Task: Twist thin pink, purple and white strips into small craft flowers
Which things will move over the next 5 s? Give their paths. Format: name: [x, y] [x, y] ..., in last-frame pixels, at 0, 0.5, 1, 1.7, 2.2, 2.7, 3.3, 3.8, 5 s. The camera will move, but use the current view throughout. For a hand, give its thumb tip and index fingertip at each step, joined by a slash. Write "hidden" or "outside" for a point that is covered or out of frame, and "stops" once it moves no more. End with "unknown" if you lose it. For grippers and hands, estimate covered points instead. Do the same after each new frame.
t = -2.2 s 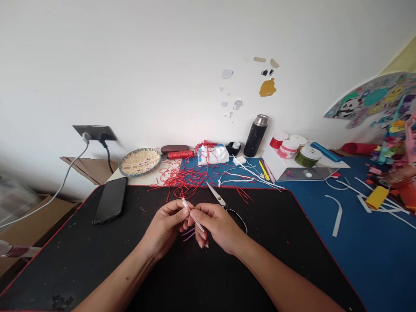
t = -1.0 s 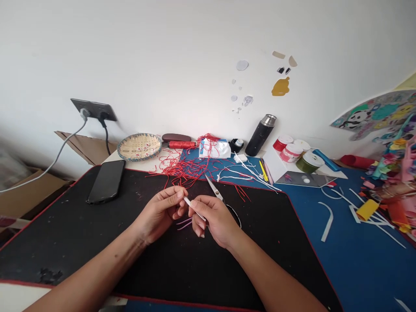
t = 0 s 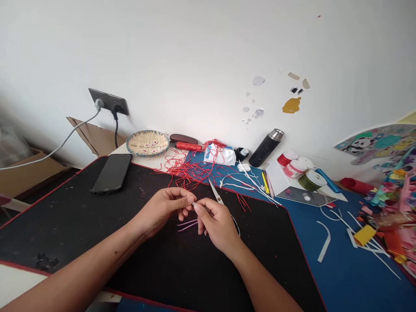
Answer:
white twisted strip: [194, 205] [194, 205] [194, 205] [195, 208] [194, 206] [194, 207] [194, 204] [194, 203] [188, 198]
left hand: [197, 199]/[195, 202] [196, 201]/[196, 201] [195, 198]/[196, 200] [197, 199]/[197, 200] [195, 198]/[195, 200] [195, 199]/[195, 200] [195, 197]/[196, 199] [197, 200]/[197, 200] [188, 189]/[188, 189]

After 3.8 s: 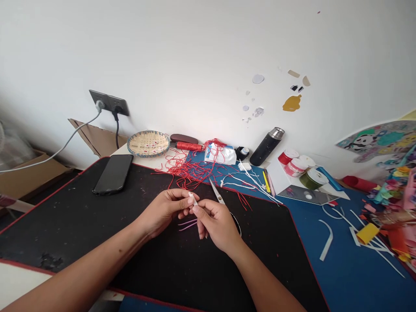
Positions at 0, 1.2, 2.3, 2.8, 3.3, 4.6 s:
left hand: [197, 199]/[198, 200] [188, 188]/[189, 188] [194, 198]/[195, 198] [196, 200]/[196, 200] [197, 201]/[195, 203] [198, 202]/[196, 204]
right hand: [193, 206]/[189, 216] [193, 208]/[192, 206] [196, 206]/[193, 209] [197, 204]/[198, 211] [196, 203]/[199, 210] [194, 203]/[194, 214]

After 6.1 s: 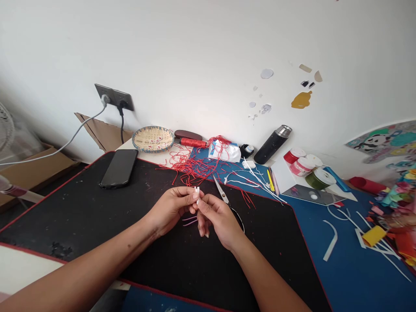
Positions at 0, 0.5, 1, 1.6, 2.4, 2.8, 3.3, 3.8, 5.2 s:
white twisted strip: [197, 195] [200, 208] [199, 212] [200, 201] [200, 202] [200, 201] [201, 197] [201, 198] [203, 194]
left hand: [203, 197]/[202, 198] [206, 205]/[204, 212] [207, 205]/[205, 214] [205, 197]/[197, 200] [205, 196]/[198, 201] [206, 196]/[199, 201] [206, 201]/[205, 194] [205, 198]/[203, 196] [202, 193]/[196, 198]
right hand: [198, 199]/[196, 210] [203, 198]/[200, 200] [204, 197]/[205, 204] [201, 200]/[201, 204] [200, 201]/[200, 204] [201, 200]/[199, 206] [206, 195]/[205, 204] [205, 196]/[203, 205] [206, 198]/[203, 192]

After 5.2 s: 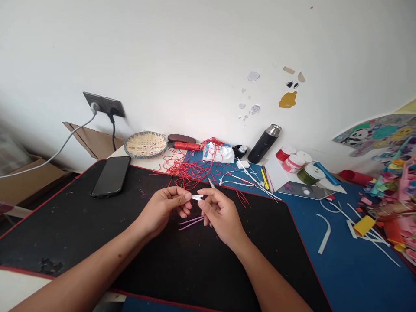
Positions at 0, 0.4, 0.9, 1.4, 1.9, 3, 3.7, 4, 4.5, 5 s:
right hand: [199, 200]/[197, 195] [199, 200]/[195, 203] [198, 202]/[195, 201] [199, 199]/[196, 200] [199, 200]/[196, 203] [202, 200]/[200, 206] [202, 203]/[200, 207] [203, 204]/[200, 207] [204, 198]/[202, 202] [201, 203]/[200, 206]

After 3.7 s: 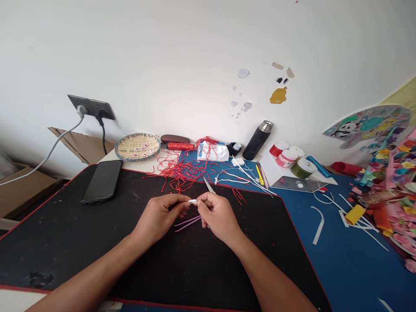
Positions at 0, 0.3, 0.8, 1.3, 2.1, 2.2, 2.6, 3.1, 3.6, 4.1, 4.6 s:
left hand: [189, 204]/[193, 203] [188, 203]/[192, 203] [187, 200]/[190, 200] [188, 204]/[192, 203] [185, 200]/[189, 199] [185, 200]/[189, 199] [187, 202]/[192, 203] [187, 204]/[192, 204] [194, 200]/[192, 202] [196, 205]/[194, 210] [193, 205]/[188, 213]

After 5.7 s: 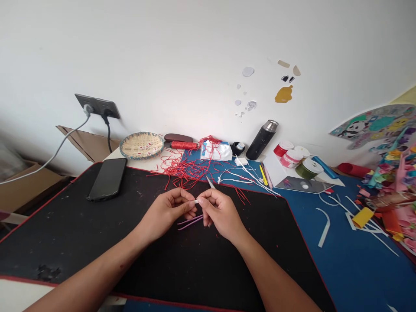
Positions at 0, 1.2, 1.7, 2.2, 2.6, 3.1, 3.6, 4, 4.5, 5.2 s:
white twisted strip: [196, 201] [193, 201] [194, 201] [195, 201] [195, 202] [195, 202] [189, 203] [189, 202] [185, 207] [185, 208]
left hand: [199, 203]/[194, 203] [197, 202]/[196, 203] [196, 201]/[194, 203] [196, 202]/[193, 204] [195, 202]/[196, 205] [195, 202]/[192, 206] [137, 164]/[124, 153] [128, 174]/[102, 168] [131, 169]/[107, 164] [126, 171]/[104, 163]
right hand: [199, 197]/[198, 202] [197, 200]/[196, 205] [196, 201]/[194, 206] [197, 201]/[195, 206] [197, 202]/[194, 206] [196, 203]/[194, 207] [194, 203]/[194, 210] [195, 203]/[194, 210] [193, 206]/[190, 213] [192, 208]/[190, 214]

